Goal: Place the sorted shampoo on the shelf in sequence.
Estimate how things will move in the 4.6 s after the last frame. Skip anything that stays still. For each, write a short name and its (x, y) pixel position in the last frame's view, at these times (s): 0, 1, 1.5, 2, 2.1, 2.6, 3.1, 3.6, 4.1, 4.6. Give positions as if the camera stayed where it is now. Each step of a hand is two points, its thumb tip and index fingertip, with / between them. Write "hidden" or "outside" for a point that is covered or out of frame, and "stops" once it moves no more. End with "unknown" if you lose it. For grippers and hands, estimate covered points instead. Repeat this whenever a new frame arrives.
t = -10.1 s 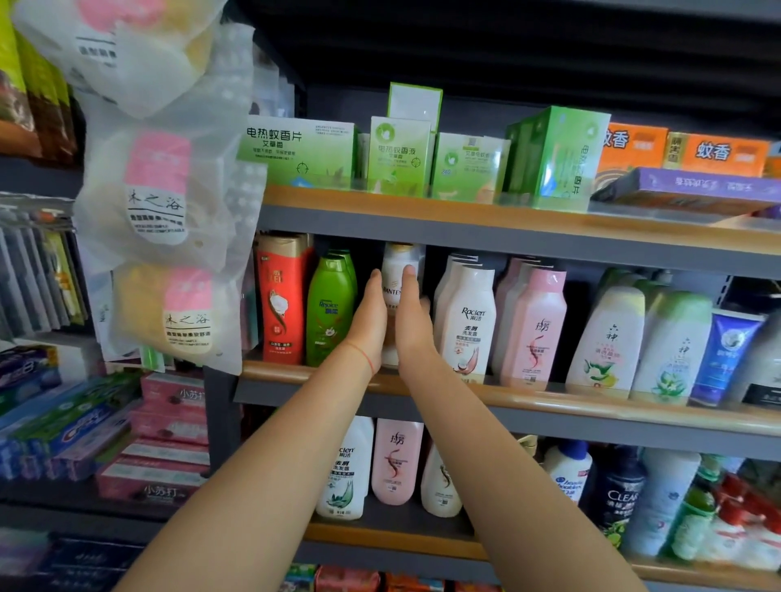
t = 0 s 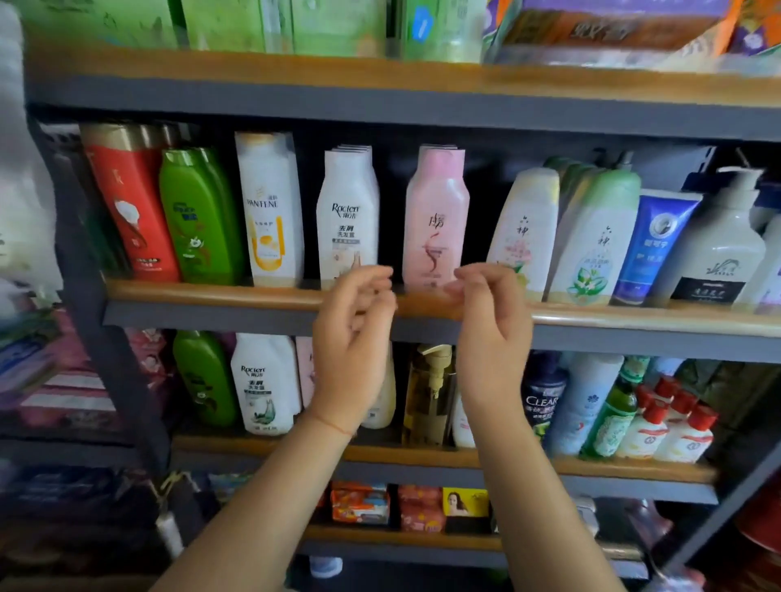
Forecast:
white Lafang shampoo bottle with gold swirl: (382, 393) (382, 393) (376, 383) (373, 380) (372, 379) (379, 368) (380, 366) (378, 367) (377, 373) (374, 376)
left hand: (390, 290)/(402, 268) (352, 380)/(345, 353) (379, 338)/(372, 333) (368, 341)/(368, 332) (368, 342)/(366, 332) (366, 353)/(361, 340) (368, 356)/(366, 346) (373, 353)/(364, 343) (369, 365)/(361, 357) (361, 374)/(362, 358)
right hand: (472, 278)/(454, 276) (368, 392)/(388, 373) (384, 343)/(387, 333) (381, 340)/(384, 335) (379, 343)/(382, 339) (378, 355)/(385, 352) (382, 353)/(385, 349) (380, 355)/(380, 354) (373, 367)/(374, 364) (370, 379)/(377, 367)

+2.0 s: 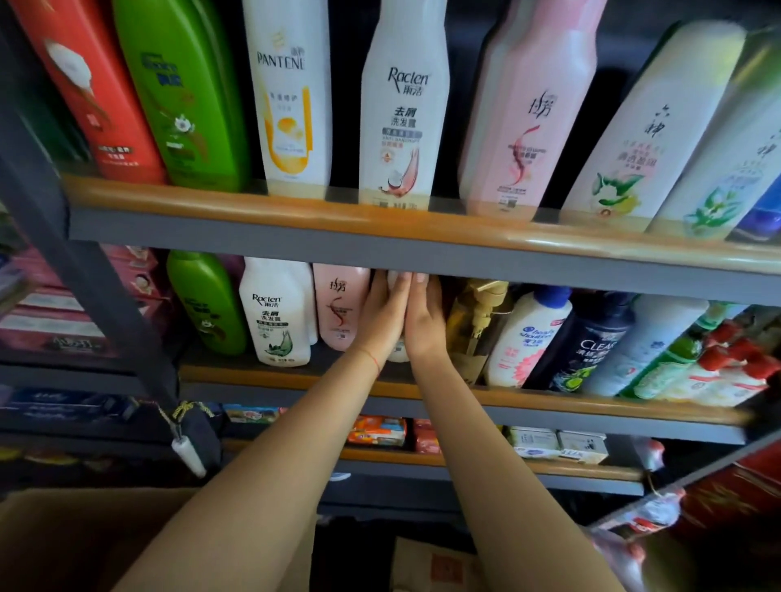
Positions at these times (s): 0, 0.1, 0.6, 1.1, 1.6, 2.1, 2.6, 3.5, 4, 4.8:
white Lafang shampoo bottle with gold swirl: (402, 311) (401, 311) (408, 299) (409, 296) (407, 297) (408, 304) (406, 309) (405, 313) (408, 317) (418, 317)
left hand: (404, 269)/(400, 258) (404, 271)/(398, 257) (399, 282)/(390, 267) (400, 286)/(395, 273) (407, 282)/(393, 270) (403, 297)/(389, 286) (394, 307)/(391, 288) (398, 310)/(392, 294) (399, 312)/(394, 297) (407, 314)/(401, 299)
right hand: (420, 269)/(418, 262) (417, 273)/(416, 266) (413, 285)/(416, 281) (416, 283)/(416, 277) (414, 285)/(410, 283) (410, 300)/(407, 295) (406, 313)/(410, 298) (405, 323)/(425, 308) (396, 366)/(432, 332) (415, 376)/(437, 340)

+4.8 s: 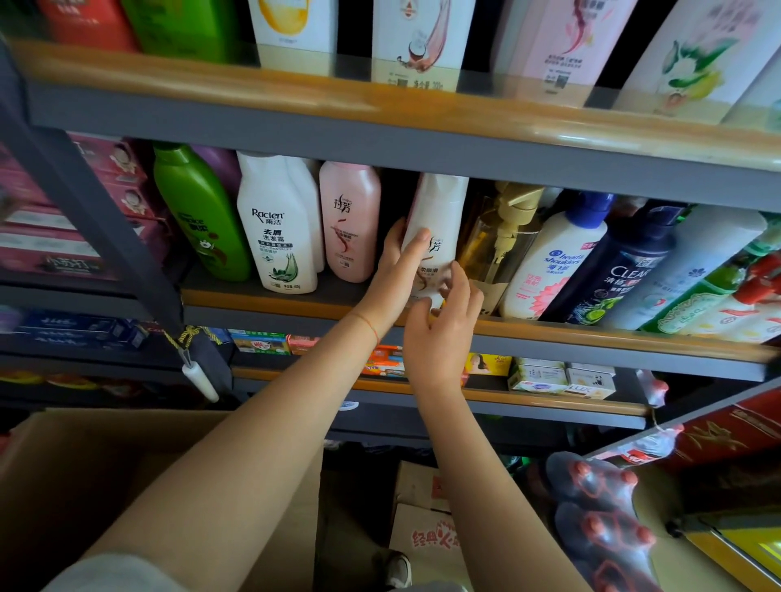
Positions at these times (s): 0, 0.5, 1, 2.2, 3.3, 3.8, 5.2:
left hand: (422, 234)/(415, 221) (236, 271)/(207, 252) (214, 222)/(181, 199) (236, 226)/(158, 176) (272, 252)/(238, 201) (263, 254)/(250, 225) (351, 199)/(333, 183)
right hand: (429, 301)/(453, 264) (313, 284)/(319, 254) (257, 277)/(258, 237) (285, 250)/(287, 221) (278, 269)/(299, 237) (306, 263)/(304, 233) (361, 199)/(385, 207)

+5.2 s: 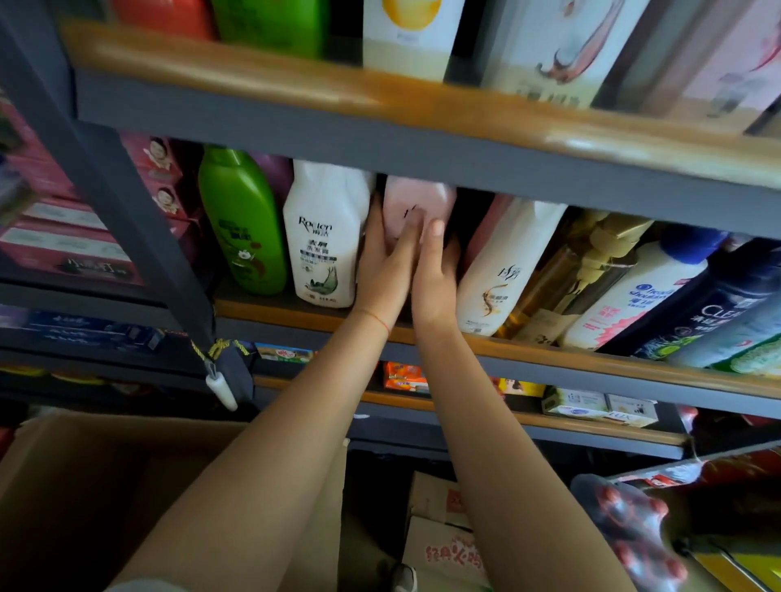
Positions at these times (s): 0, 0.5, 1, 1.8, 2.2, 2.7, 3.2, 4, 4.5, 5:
white Raclen shampoo bottle with green label: (323, 234) (323, 234) (323, 234) (323, 234) (323, 234) (323, 234) (319, 228) (331, 222) (337, 220) (339, 222)
pink Lafang shampoo bottle: (415, 226) (418, 214) (421, 219) (420, 247) (432, 251) stops
left hand: (414, 214)/(390, 192) (409, 219)/(399, 211) (414, 215)/(398, 203) (432, 241)/(401, 220) (438, 249)/(411, 229) (315, 282)/(319, 273) (319, 248)/(319, 235) (330, 209)/(328, 206) (339, 206)/(332, 196) (338, 208)/(329, 197)
right hand: (431, 217)/(441, 221) (424, 211)/(422, 231) (422, 210)/(423, 231) (428, 287)/(422, 277) (440, 322)/(457, 283) (385, 314)/(377, 299) (336, 231)/(365, 224) (341, 211)/(345, 215) (347, 203)/(353, 214) (351, 205)/(351, 208)

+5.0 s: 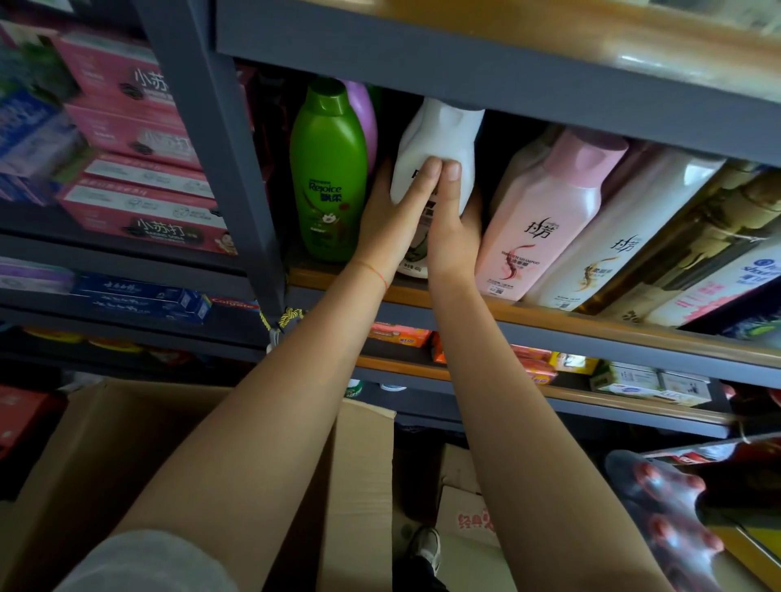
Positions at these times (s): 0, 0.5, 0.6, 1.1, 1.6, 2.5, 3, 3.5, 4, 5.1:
green Rejoice shampoo bottle: (328, 173) (328, 173) (328, 173) (328, 173) (328, 173) (333, 176) (342, 172) (347, 175) stops
white Raclen shampoo bottle with green label: (432, 186) (429, 189) (428, 191) (438, 198) (450, 205) stops
left hand: (430, 171)/(418, 159) (428, 174)/(417, 162) (431, 175)/(416, 164) (457, 192)/(424, 178) (470, 198)/(436, 183) (334, 194)/(284, 172) (346, 147)/(311, 136) (308, 123)/(305, 125) (323, 137)/(325, 127) (331, 135)/(318, 118)
right hand: (446, 167)/(437, 171) (442, 177)/(430, 184) (443, 189)/(432, 190) (443, 237)/(439, 225) (452, 288)/(472, 250) (356, 203)/(374, 186) (347, 143)/(375, 152) (331, 152)/(367, 148) (327, 157)/(351, 150) (346, 162)/(360, 154)

